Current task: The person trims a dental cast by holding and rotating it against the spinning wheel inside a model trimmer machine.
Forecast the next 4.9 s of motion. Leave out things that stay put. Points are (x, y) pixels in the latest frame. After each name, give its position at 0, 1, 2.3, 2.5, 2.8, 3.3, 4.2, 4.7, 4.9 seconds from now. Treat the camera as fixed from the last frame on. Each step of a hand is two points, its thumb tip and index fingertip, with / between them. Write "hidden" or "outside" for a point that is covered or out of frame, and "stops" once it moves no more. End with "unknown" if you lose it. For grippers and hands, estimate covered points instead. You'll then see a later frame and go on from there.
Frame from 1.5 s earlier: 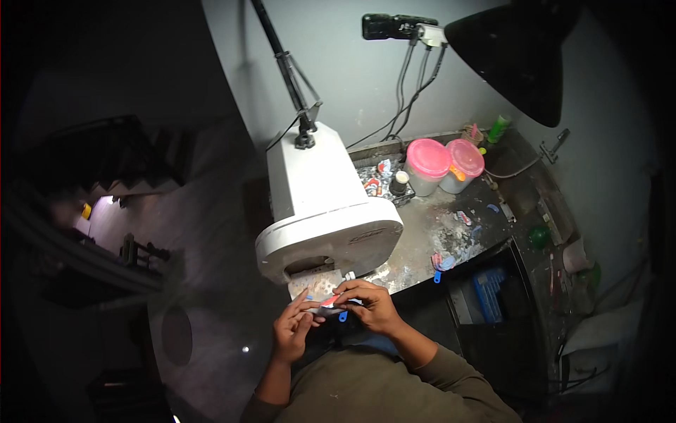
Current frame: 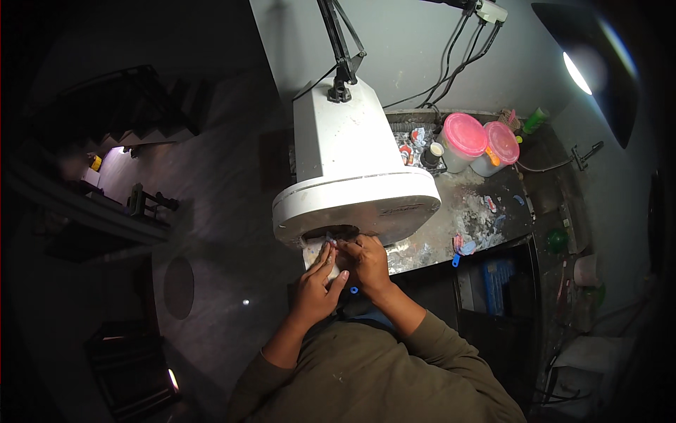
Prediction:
left hand: (345, 273)/(334, 248) (341, 275)/(331, 249) (340, 271)/(328, 246) (340, 271)/(328, 246) (335, 268)/(326, 243) (331, 257)/(335, 251) (324, 246)/(322, 245) stops

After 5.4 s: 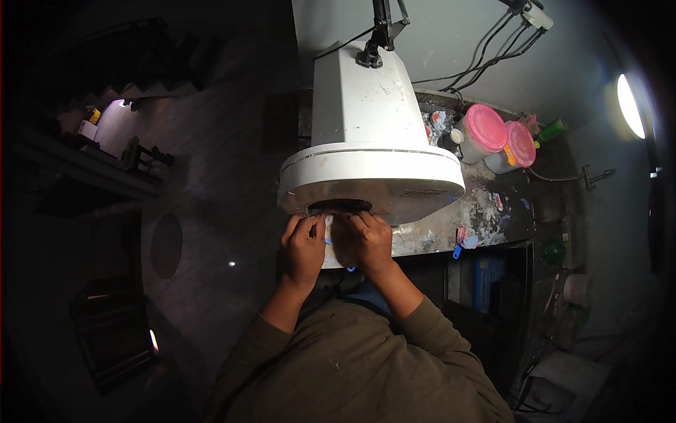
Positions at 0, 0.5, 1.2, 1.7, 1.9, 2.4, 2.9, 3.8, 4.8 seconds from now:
left hand: (322, 217)/(317, 220) (321, 214)/(317, 214) (322, 218)/(315, 213) (328, 225)/(323, 219) (329, 222)/(323, 219) (329, 222)/(325, 221) (330, 218)/(331, 215) (327, 220)/(328, 219) (328, 217)/(324, 211)

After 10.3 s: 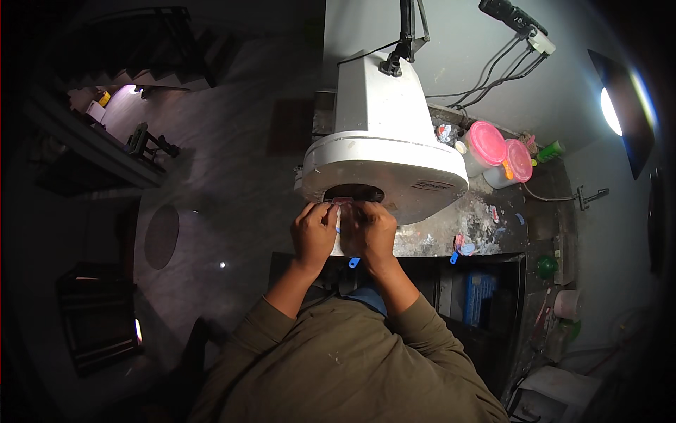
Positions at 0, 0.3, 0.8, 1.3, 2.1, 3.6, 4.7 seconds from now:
narrow pink and blue dental cast: (342, 201) (344, 206) (343, 207) (343, 206) (353, 213) (451, 218) (451, 218)
pink and blue dental cast with white edges: (494, 214) (494, 214) (494, 214) (494, 214) (494, 214) (467, 236) (349, 219)
left hand: (334, 207)/(329, 206) (337, 215)/(334, 214) (339, 216)/(334, 214) (336, 214)/(333, 212) (343, 219)/(340, 209) (331, 222)/(331, 216) (341, 242)/(342, 225)
right hand: (352, 210)/(354, 204) (349, 213)/(352, 205) (349, 214)/(352, 206) (350, 214)/(352, 204) (358, 222)/(364, 215) (455, 253)/(471, 248) (346, 242)/(354, 228)

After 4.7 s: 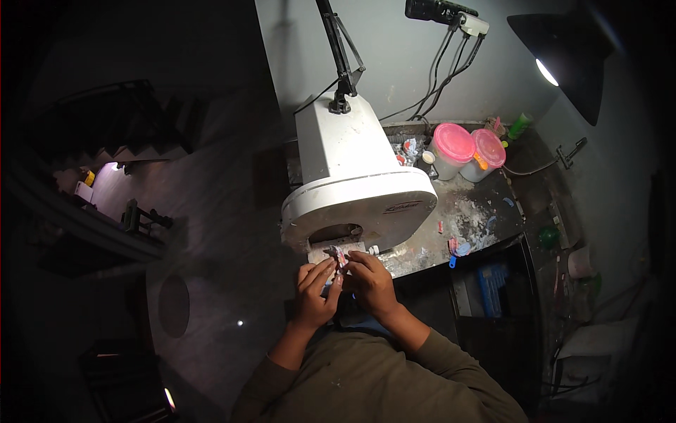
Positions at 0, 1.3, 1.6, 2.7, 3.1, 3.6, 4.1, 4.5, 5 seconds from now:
pink and blue dental cast with white edges: (340, 257) (338, 247) (338, 246) (339, 246) (331, 248) stops
left hand: (340, 279)/(337, 264) (341, 278)/(336, 257) (341, 277)/(336, 255) (334, 270)/(335, 253) (324, 262)/(327, 251) (323, 264)/(324, 258) stops
right hand: (344, 278)/(348, 264) (345, 273)/(341, 249) (347, 270)/(341, 248) (340, 267)/(341, 251) (334, 278)/(334, 254) (332, 284)/(331, 257) (335, 282)/(332, 255) stops

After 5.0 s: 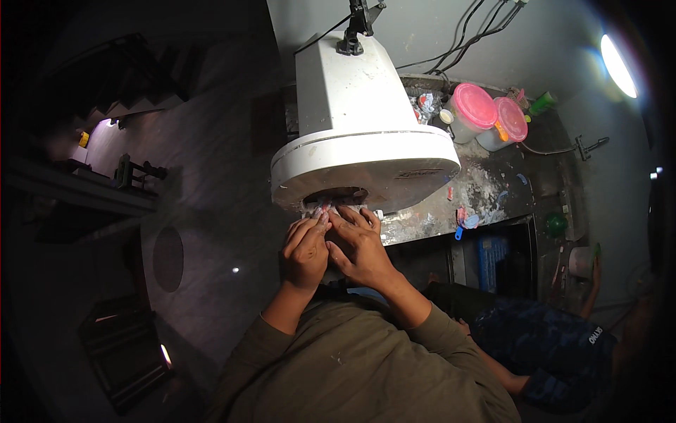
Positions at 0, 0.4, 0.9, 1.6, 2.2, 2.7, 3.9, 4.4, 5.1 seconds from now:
left hand: (320, 227)/(326, 221) (305, 223)/(313, 218) (315, 223)/(313, 219) (321, 220)/(314, 221) (320, 221)/(315, 222) (319, 219)/(316, 220) (315, 214)/(310, 214) stops
right hand: (331, 247)/(330, 212) (334, 235)/(335, 212) (336, 209)/(341, 205) (340, 224)/(341, 204) (338, 236)/(336, 206) (335, 234)/(337, 207) stops

